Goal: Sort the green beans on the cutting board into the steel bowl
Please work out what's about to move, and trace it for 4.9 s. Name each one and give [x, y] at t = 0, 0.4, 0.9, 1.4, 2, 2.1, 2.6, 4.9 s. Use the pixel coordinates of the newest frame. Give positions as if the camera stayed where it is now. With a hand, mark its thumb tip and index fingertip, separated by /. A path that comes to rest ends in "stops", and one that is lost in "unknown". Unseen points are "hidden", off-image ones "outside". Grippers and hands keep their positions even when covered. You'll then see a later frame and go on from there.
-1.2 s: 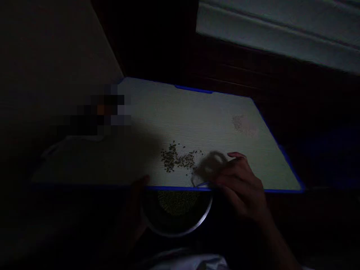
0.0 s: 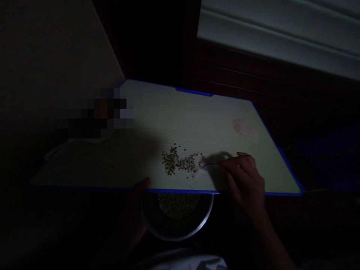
clear plastic protractor: [210, 164] [207, 170] [205, 163] [212, 171] [210, 174] [209, 176] [215, 178] [217, 183]
right hand: [226, 171]/[220, 168] [222, 175]/[215, 172] [220, 170]/[211, 166] [233, 178]/[223, 176] [229, 181]/[220, 178] [229, 181]/[219, 179] [235, 185]/[225, 181] [231, 187]/[224, 185]

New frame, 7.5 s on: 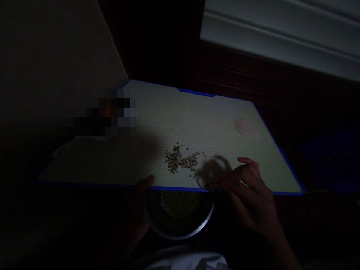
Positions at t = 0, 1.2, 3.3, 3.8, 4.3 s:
clear plastic protractor: [214, 187] [215, 167] [217, 150] [237, 130] [218, 135]
right hand: [228, 188]/[220, 188] [231, 175]/[225, 170] [226, 147]/[226, 148] [247, 129]/[244, 130] [229, 131]/[227, 130]

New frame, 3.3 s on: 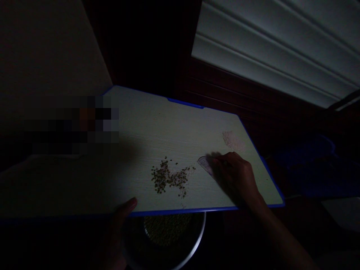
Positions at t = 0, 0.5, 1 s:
clear plastic protractor: [207, 164] [226, 143] [208, 149]
right hand: [217, 162]/[216, 162] [235, 143]/[232, 143] [219, 145]/[216, 144]

